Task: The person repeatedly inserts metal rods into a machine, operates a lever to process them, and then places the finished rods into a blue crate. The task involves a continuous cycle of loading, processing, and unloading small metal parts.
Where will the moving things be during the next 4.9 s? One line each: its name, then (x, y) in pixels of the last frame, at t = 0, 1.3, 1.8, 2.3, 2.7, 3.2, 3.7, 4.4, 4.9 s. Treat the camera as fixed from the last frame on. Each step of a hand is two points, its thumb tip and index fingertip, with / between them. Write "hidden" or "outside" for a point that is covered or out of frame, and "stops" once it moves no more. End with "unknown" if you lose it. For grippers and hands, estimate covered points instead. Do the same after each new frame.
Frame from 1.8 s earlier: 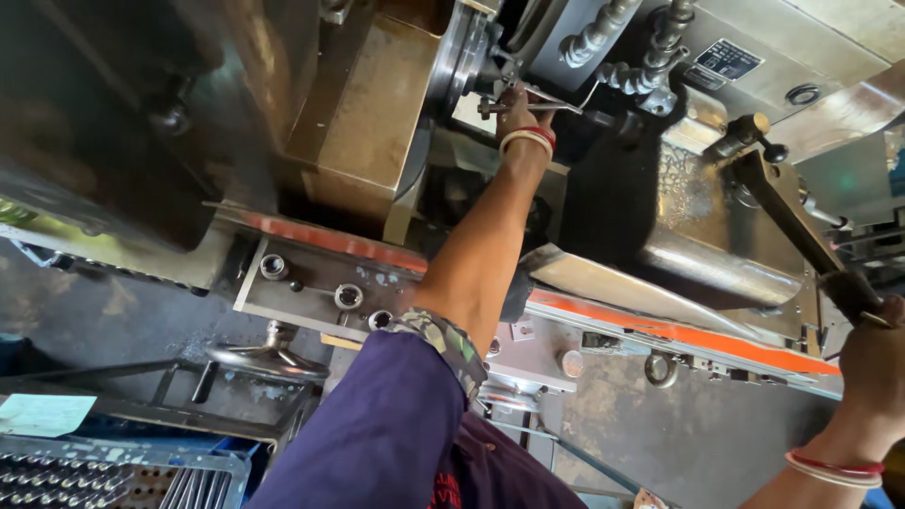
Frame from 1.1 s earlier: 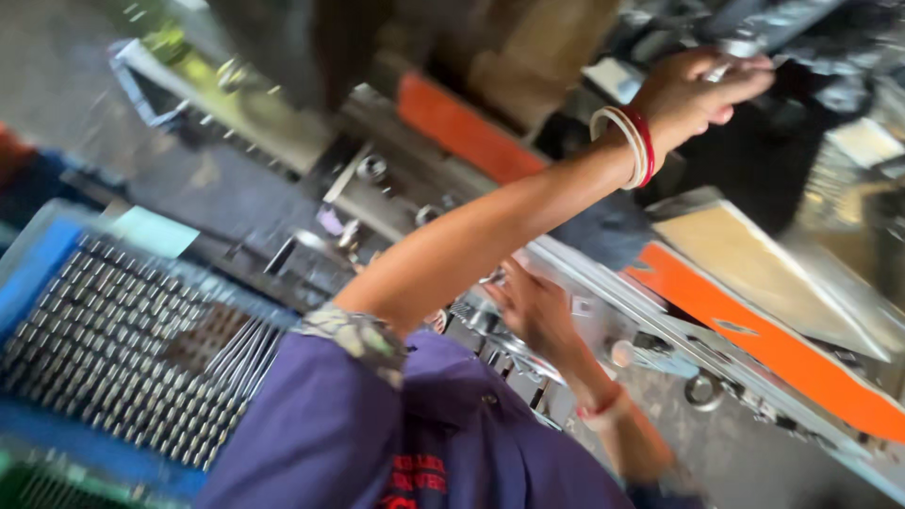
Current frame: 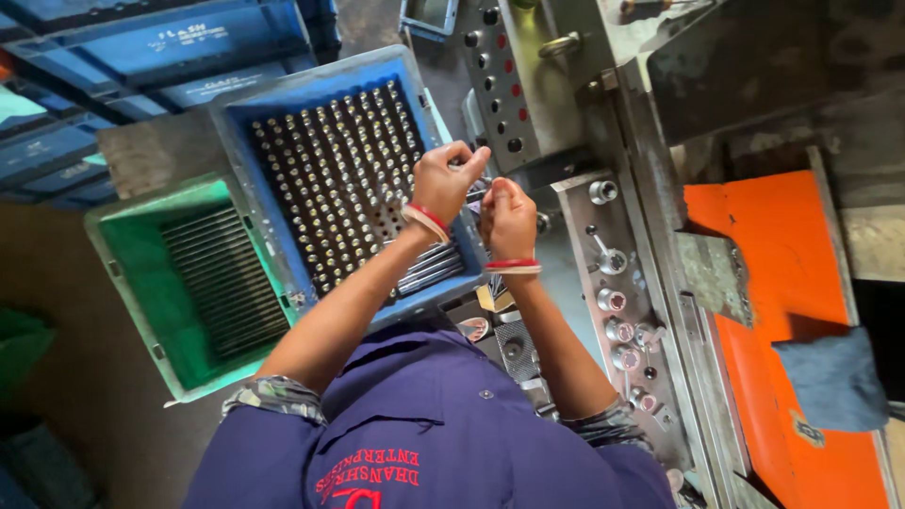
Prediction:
metal rod: hidden (424, 268) (456, 223) (465, 222) (411, 215) (428, 241) (413, 212) (427, 259) (395, 238)
small metal clamp with screw: (474, 173) hidden hidden (410, 184) (382, 192) (424, 181) (428, 230) (455, 203) (403, 202)
left hand: (485, 153)/(473, 169) (411, 193)/(410, 196) (411, 183)/(410, 185) (418, 180)/(400, 184) (386, 149)/(381, 183) (417, 162)/(430, 172) (441, 207)/(433, 229) (457, 174)/(455, 190) (418, 176)/(419, 178)
right hand: (501, 181)/(488, 205) (432, 268)/(438, 255) (453, 225)/(452, 213) (451, 226)/(456, 214) (432, 235)/(438, 242) (416, 255)/(435, 248) (446, 262)/(448, 252) (487, 254)/(489, 293) (509, 454)/(514, 473)

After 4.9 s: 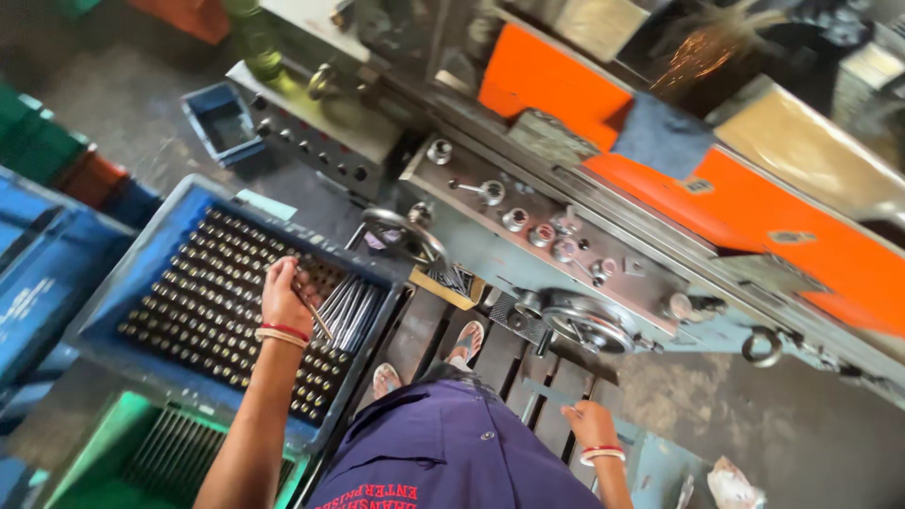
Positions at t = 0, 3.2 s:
metal rod: (314, 312) (689, 113)
left hand: (290, 253)/(292, 253) (758, 33)/(745, 48)
right hand: (556, 396)/(573, 407) outside

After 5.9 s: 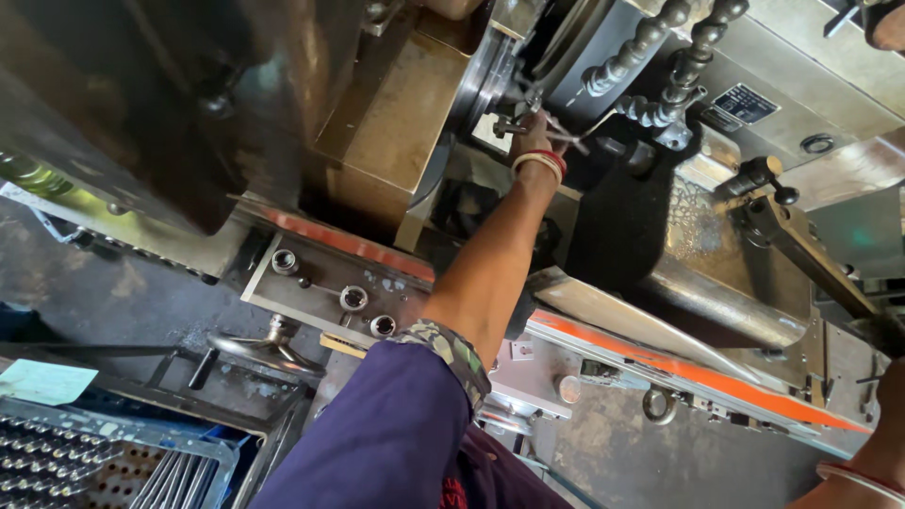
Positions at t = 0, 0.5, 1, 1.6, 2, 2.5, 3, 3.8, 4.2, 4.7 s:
long machine lever with black grip: (820, 263) (811, 282) (817, 273) hidden hidden hidden hidden hidden hidden hidden
metal rod: (546, 134) (550, 133) (552, 152) (230, 222) (73, 387) (12, 448) (25, 478) hidden hidden hidden
metal rod: hidden hidden hidden hidden hidden hidden hidden outside (180, 508) outside
small metal clamp with screw: (506, 126) (506, 133) (504, 139) (209, 239) (92, 385) (18, 452) (64, 459) hidden hidden outside
left hand: (536, 89)/(538, 90) (528, 92)/(527, 87) (558, 112)/(568, 109) (246, 230)/(233, 212) (81, 353)/(105, 375) (8, 417)/(43, 433) (55, 447)/(72, 463) (97, 446)/(104, 454) (92, 436)/(99, 448) (1, 507)/outside
right hand: (891, 347)/(878, 363) (897, 372)/(885, 395) (859, 396)/(901, 397) (282, 309)/(284, 274) (153, 365)/(165, 380) (78, 408)/(97, 435) (89, 446)/(114, 449) (192, 497)/(184, 483) (194, 480)/(186, 469) outside/(119, 504)

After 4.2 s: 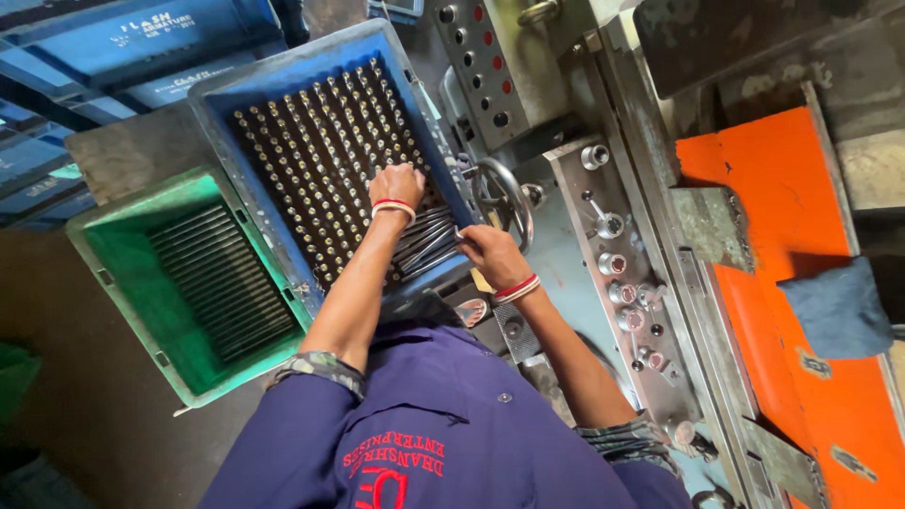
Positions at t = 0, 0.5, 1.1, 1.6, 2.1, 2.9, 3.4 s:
metal rod: (436, 254) (427, 193) (443, 223) (422, 193) (430, 203) (421, 247) (413, 245)
small metal clamp with screw: hidden (404, 174) (428, 163) (447, 210) (440, 209) (422, 207) (413, 208)
left hand: (425, 159)/(414, 170) (410, 154)/(399, 184) (431, 143)/(439, 151) (458, 185)/(455, 205) (472, 194)/(456, 223) (437, 183)/(436, 185) (421, 184)/(425, 183)
right hand: (458, 246)/(460, 234) (442, 211)/(444, 218) (433, 248)/(455, 235) (474, 240)/(473, 228) (454, 264)/(463, 288) outside outside

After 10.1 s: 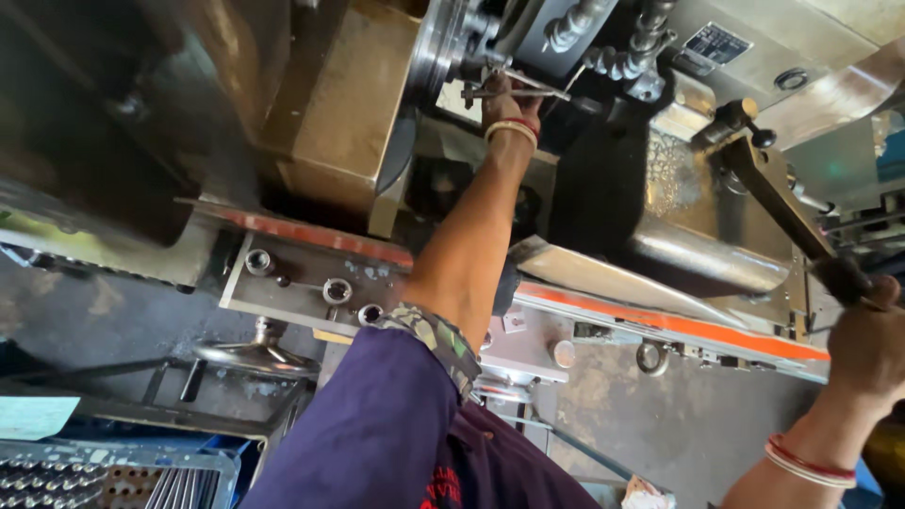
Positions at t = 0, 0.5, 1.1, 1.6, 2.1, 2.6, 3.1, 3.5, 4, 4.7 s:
long machine lever with black grip: (795, 219) (770, 215) hidden hidden hidden hidden hidden hidden hidden hidden
metal rod: (520, 93) (559, 139) (297, 295) (11, 464) (18, 499) hidden hidden hidden hidden hidden
metal rod: hidden hidden hidden hidden hidden outside outside (179, 474) outside outside
small metal clamp with screw: (472, 95) (529, 85) (100, 334) (45, 451) (67, 484) (59, 492) outside outside outside outside
left hand: (489, 49)/(495, 42) (569, 89)/(564, 58) (60, 314)/(74, 306) (10, 421)/(46, 435) (38, 469)/(58, 488) (21, 472)/(35, 483) (95, 454)/(106, 447) (75, 459)/(75, 464) outside outside
right hand: (878, 287)/(875, 311) (638, 360)/(638, 346) (271, 330)/(265, 282) (61, 428)/(90, 449) (67, 498)/(94, 481) (168, 502)/(160, 495) (201, 505)/(197, 490) (177, 484)/(175, 468) outside/(137, 508) (138, 499)/(163, 477)

